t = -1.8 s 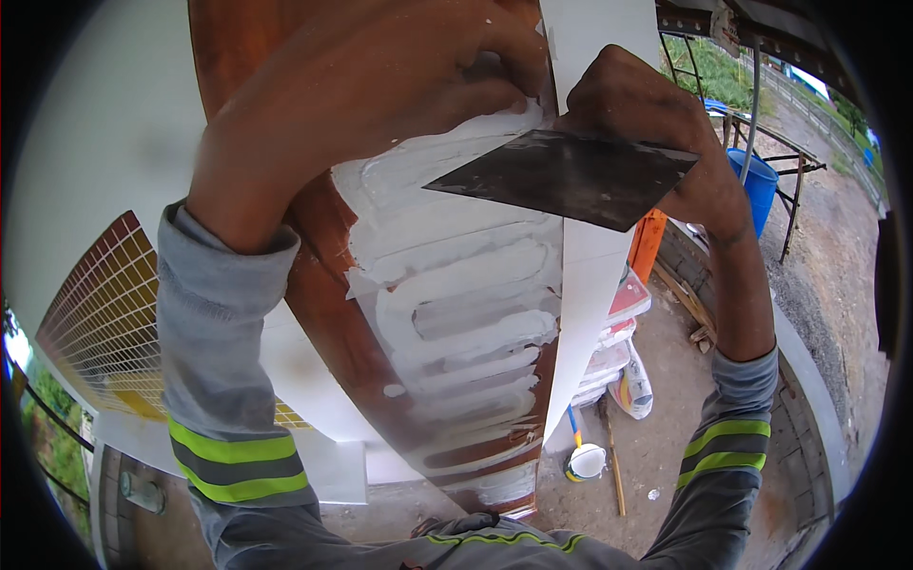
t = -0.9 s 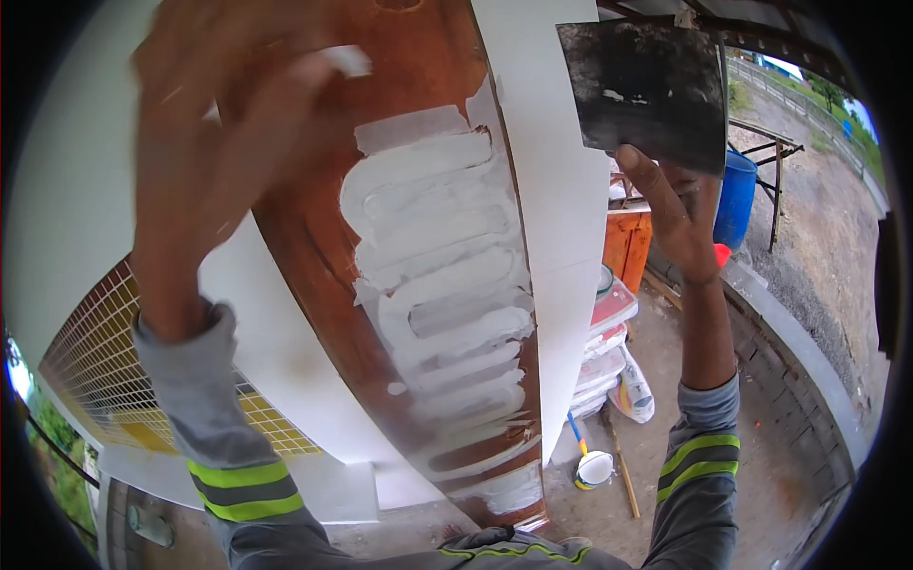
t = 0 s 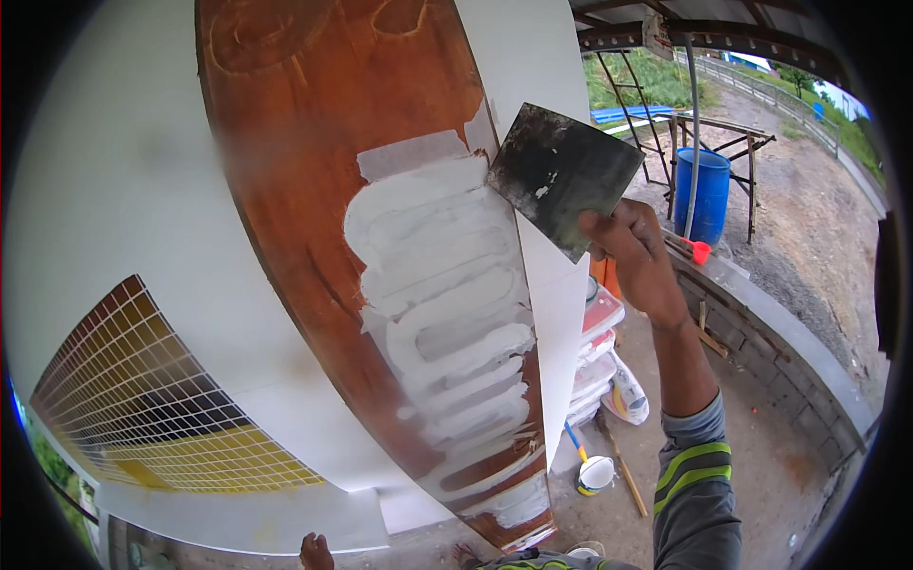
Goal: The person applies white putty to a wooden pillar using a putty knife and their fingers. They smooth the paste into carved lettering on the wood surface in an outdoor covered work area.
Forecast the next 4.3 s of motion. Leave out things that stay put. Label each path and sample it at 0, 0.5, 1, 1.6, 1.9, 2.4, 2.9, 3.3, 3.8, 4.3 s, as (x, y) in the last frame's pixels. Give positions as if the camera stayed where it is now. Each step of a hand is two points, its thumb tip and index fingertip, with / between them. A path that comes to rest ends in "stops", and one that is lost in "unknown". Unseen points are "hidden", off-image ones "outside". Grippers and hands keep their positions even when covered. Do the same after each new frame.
dark metal putty knife blade: (564, 175) (572, 170) (662, 264) (580, 452) (537, 512) (485, 569) outside outside outside (586, 569)
left hand: (321, 535)/(321, 535) (330, 526)/(325, 523) (258, 477)/(280, 488) (396, 463)/(402, 441) (371, 497)/(381, 495) outside outside outside outside outside
right hand: (586, 217)/(586, 245) (594, 210)/(591, 234) (661, 311)/(651, 292) (630, 565)/outside (631, 564)/outside outside outside outside (639, 565)/(640, 560) (626, 566)/(615, 567)

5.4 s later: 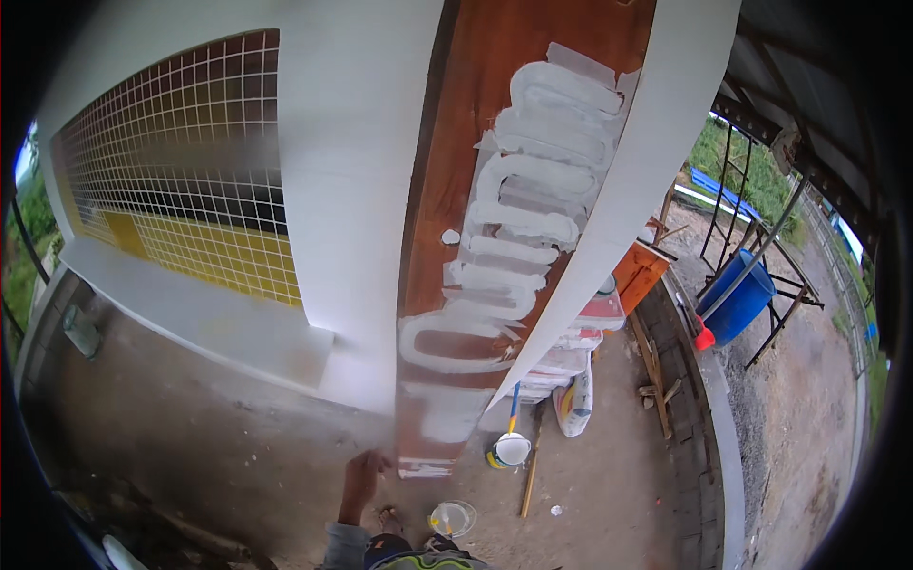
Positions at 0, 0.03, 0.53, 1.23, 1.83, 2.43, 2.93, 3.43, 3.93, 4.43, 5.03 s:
dark metal putty knife blade: hidden hidden (559, 482) (603, 501) (579, 467) (568, 431) (560, 390) (561, 386) (567, 384) (557, 390) (556, 389)
left hand: (387, 459)/(391, 466) (380, 453)/(387, 460) (351, 460)/(362, 465) (447, 545)/(454, 543) outside outside/(439, 568) (476, 539)/(478, 532) (544, 370)/(508, 363) (569, 399)/(559, 390) (559, 397)/(552, 404) (558, 407)/(551, 407)
right hand: (531, 563)/(528, 569) (532, 561)/(529, 567) (549, 487)/(547, 493) (595, 506)/(594, 512) (579, 477)/(579, 482) (568, 442)/(569, 447) (561, 401)/(561, 401) (564, 400)/(564, 401) (570, 400)/(572, 402) (559, 401)/(561, 398) (559, 401)/(560, 401)

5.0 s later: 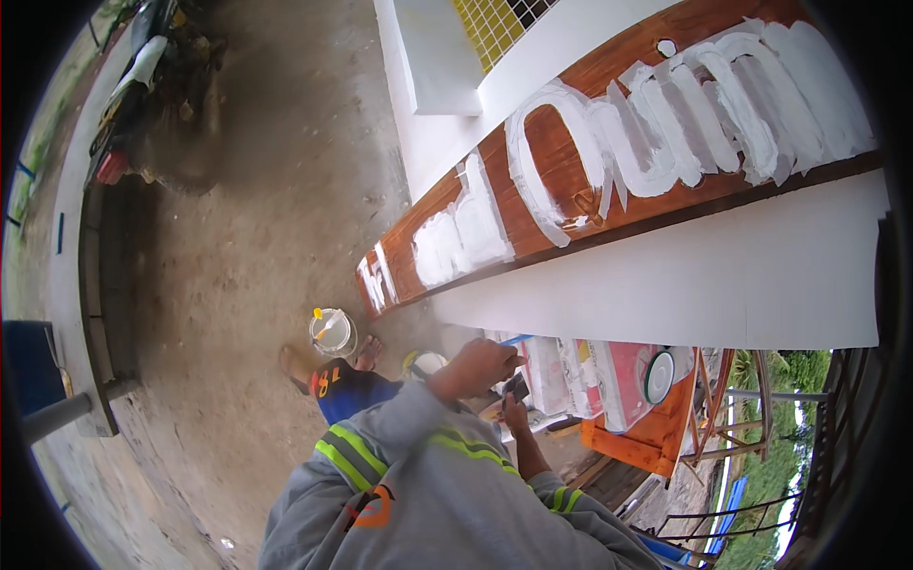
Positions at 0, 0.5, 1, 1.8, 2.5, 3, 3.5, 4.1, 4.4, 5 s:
dark metal putty knife blade: (515, 388) (523, 388) (524, 386) (429, 373) (418, 378) (415, 402) (426, 434) (379, 387) (357, 415) (363, 426)
left hand: (511, 367)/(508, 359) (526, 312)/(511, 260) (471, 351)/(466, 353) (333, 373)/(338, 377) unknown
right hand: (503, 395)/(502, 399) (510, 395)/(510, 399) (515, 389)/(514, 395) (423, 384)/(428, 392) (404, 397)/(408, 390) (402, 406)/(407, 409) (414, 433)/(417, 432) (364, 389)/(368, 392) (337, 409)/(345, 416) (348, 422)/(353, 426)

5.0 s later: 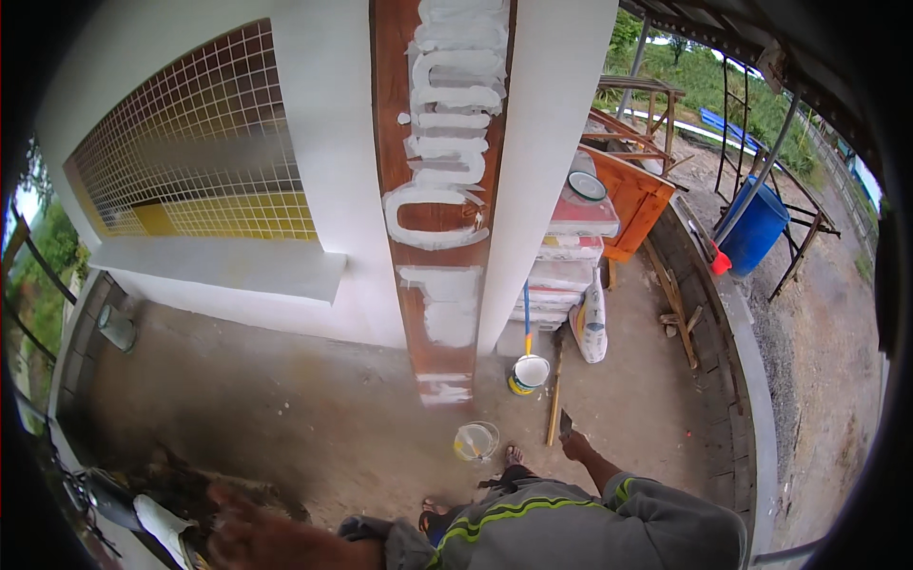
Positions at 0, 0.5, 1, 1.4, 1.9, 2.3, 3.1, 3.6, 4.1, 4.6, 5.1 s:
dark metal putty knife blade: (565, 425) (590, 421) (601, 418) (590, 432) (579, 419) (570, 409) (511, 298) (452, 295) (446, 256) (443, 185) (442, 178)
left hand: outside (542, 360)/(546, 375) (556, 299)/(568, 310) (521, 285)/(533, 287) (448, 330)/(469, 349) (444, 352)/(455, 351) (481, 315)/(484, 316) (407, 288)/(408, 299) (323, 222)/(337, 213) (396, 140)/(387, 107) (400, 134)/(398, 102)
right hand: (559, 434)/(563, 434) (582, 433)/(583, 436) (595, 418)/(590, 424) (581, 434)/(578, 441) (573, 423)/(571, 428) (564, 419)/(564, 420) (516, 314)/(500, 311) (410, 308)/(409, 302) (413, 250)/(404, 262) (418, 173)/(421, 169) (415, 162)/(420, 164)

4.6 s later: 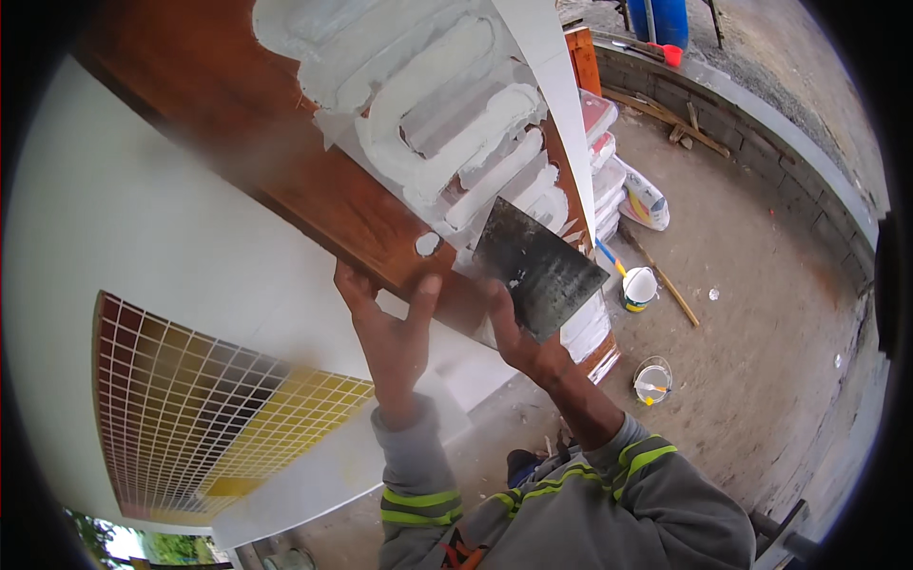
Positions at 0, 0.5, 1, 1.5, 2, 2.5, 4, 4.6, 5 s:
dark metal putty knife blade: (538, 268) (538, 266) (537, 265) (533, 261) (537, 272) (521, 269) (502, 274) (513, 266) (500, 276)
left hand: (427, 276)/(354, 240) (424, 265)/(359, 219) stops
right hand: (494, 282)/(486, 271) (480, 277)/(485, 271) (481, 269)/(486, 260) (481, 267)/(488, 255) (487, 274)/(494, 263) (482, 272)/(488, 263) (477, 271)/(492, 274) (480, 273)/(491, 272) (489, 282)/(494, 272)

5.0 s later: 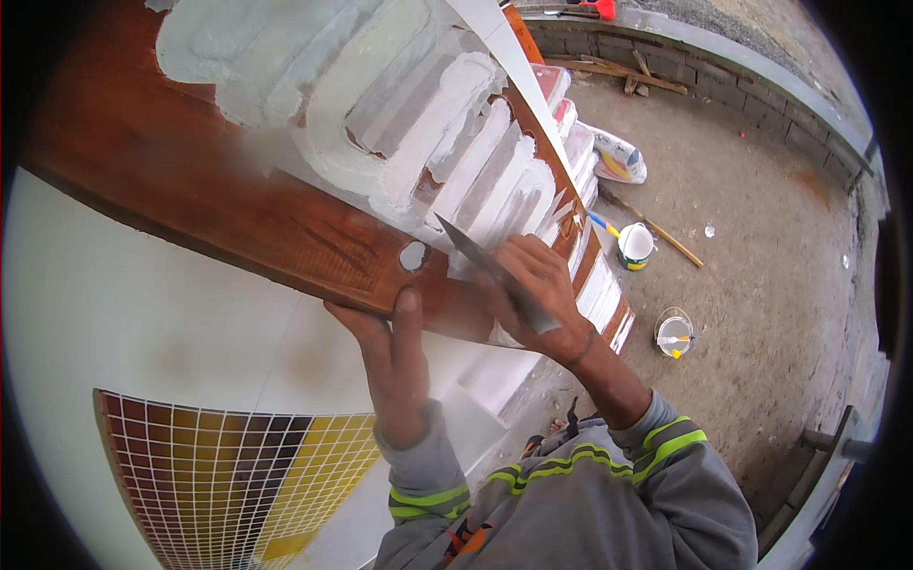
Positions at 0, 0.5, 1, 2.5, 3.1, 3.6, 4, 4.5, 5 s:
dark metal putty knife blade: (499, 275) (515, 254) (503, 273) (508, 310) (504, 310) (500, 300) (511, 312) (500, 307) (508, 315)
left hand: (407, 291)/(327, 260) (404, 291)/(324, 264) (408, 289)/(329, 261) (406, 297)/(337, 279) (405, 302)/(335, 281) (406, 306)/(341, 281) (403, 302)/(344, 281) (401, 307)/(337, 286) (400, 304)/(332, 279)
right hand: (489, 284)/(493, 272) (476, 278)/(479, 257) (480, 281)/(485, 273) (527, 250)/(503, 244) (521, 248)/(497, 241) (513, 250)/(501, 240) (522, 273)/(505, 260) (516, 256)/(501, 244) (519, 256)/(506, 248)

